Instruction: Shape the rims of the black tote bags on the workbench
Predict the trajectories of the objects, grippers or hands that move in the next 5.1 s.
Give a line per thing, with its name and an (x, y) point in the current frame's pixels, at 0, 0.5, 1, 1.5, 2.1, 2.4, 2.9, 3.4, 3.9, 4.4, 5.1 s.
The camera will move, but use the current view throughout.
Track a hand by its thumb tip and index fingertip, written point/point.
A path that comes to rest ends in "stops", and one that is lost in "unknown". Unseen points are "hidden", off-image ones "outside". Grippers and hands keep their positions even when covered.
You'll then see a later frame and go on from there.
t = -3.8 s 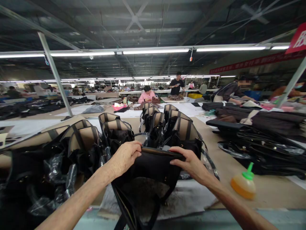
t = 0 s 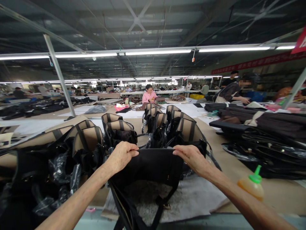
black tote bag with tan interior: (147, 182) (148, 186) (160, 199) (151, 200) (144, 200) (143, 202) (131, 206) (135, 204) (134, 205) (137, 207) (133, 210)
left hand: (137, 153)/(136, 159) (136, 154)/(137, 159) (165, 158)/(167, 153) (125, 218)/(110, 188) (107, 189)/(114, 175) (107, 196)/(114, 178) (105, 195)/(110, 185) (104, 192)/(109, 187) (106, 195)/(110, 185) (105, 197)/(109, 189) (104, 199)/(107, 191)

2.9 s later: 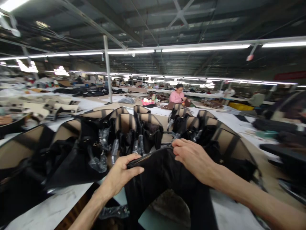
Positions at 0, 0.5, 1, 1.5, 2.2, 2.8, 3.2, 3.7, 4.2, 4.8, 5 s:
black tote bag with tan interior: (167, 188) (172, 189) (172, 189) (172, 192) (170, 193) (171, 197) (170, 196) (172, 194) (172, 194) (172, 194) (170, 192)
right hand: (182, 158)/(183, 161) (185, 159)/(187, 165) (180, 152)/(178, 152) (174, 154)/(173, 159) (169, 156)/(165, 156) (168, 156)/(170, 163) (166, 152)/(169, 159) (166, 151)/(170, 157) (169, 150)/(170, 156) (169, 154)/(169, 158) (167, 153)/(168, 156)

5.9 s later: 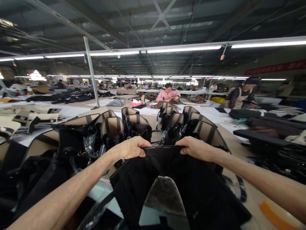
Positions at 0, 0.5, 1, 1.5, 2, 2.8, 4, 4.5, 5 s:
black tote bag with tan interior: (170, 185) (166, 180) (170, 185) (156, 183) (158, 180) (159, 181) (164, 180) (165, 177) (174, 173)
left hand: (143, 158)/(153, 157) (140, 156)/(148, 158) (149, 155)/(154, 155) (136, 158)/(143, 160) (139, 156)/(146, 157) (139, 157)/(146, 159) (149, 149)/(144, 154) (150, 148)/(143, 154) (156, 155)/(150, 155)
right hand: (185, 154)/(180, 155) (174, 152)/(173, 148) (173, 142)/(171, 140) (171, 144)/(165, 138) (166, 139)/(166, 140) (155, 146)/(155, 145) (156, 144)/(158, 147) (164, 142)/(169, 145) (172, 141)/(175, 144)

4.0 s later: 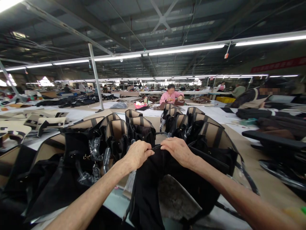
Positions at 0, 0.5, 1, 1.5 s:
black tote bag with tan interior: (170, 185) (171, 182) (180, 178) (177, 184)
left hand: (153, 153)/(148, 158) (155, 152)/(147, 157) (161, 159)/(154, 159) (143, 155)/(141, 159)
right hand: (160, 147)/(163, 150) (169, 145)/(173, 148) (177, 144)/(180, 147) (182, 151)/(187, 153)

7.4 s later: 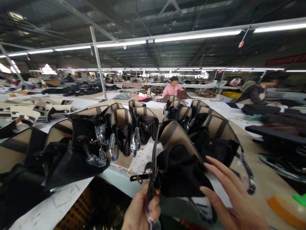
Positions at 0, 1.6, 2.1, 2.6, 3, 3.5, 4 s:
black tote bag with tan interior: (178, 165) (157, 162) (159, 164) (150, 170) (154, 168) (157, 165) (159, 163)
right hand: (210, 190)/(207, 167) (143, 150)/(139, 147) (175, 163)/(179, 149) (168, 160)/(170, 165) (174, 156)/(179, 162) (175, 153)/(183, 159) (181, 148)/(183, 153)

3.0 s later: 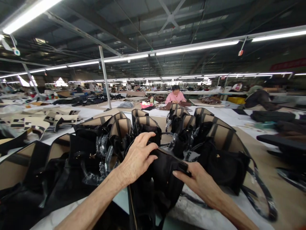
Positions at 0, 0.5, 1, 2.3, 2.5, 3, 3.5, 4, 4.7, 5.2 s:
black tote bag with tan interior: (155, 185) (158, 181) (160, 178) (157, 175) (157, 174) (158, 174) (156, 175) (153, 176) (158, 176) (159, 176)
left hand: (155, 157)/(158, 152) (157, 156)/(165, 151) (156, 151)/(154, 153) (151, 145)/(150, 149) (150, 145)/(150, 146) (149, 144)/(151, 145) (149, 143)/(151, 144) (138, 151)/(141, 139) (144, 147)/(148, 145) (146, 148)/(148, 145)
right hand: (177, 171)/(182, 179) (178, 168)/(186, 175) (184, 162)/(187, 167) (180, 152)/(178, 150) (180, 151)/(176, 148) (179, 150)/(176, 151) (165, 144)/(165, 148) (158, 145)/(161, 149) (164, 146)/(164, 150) (157, 142)/(157, 148)

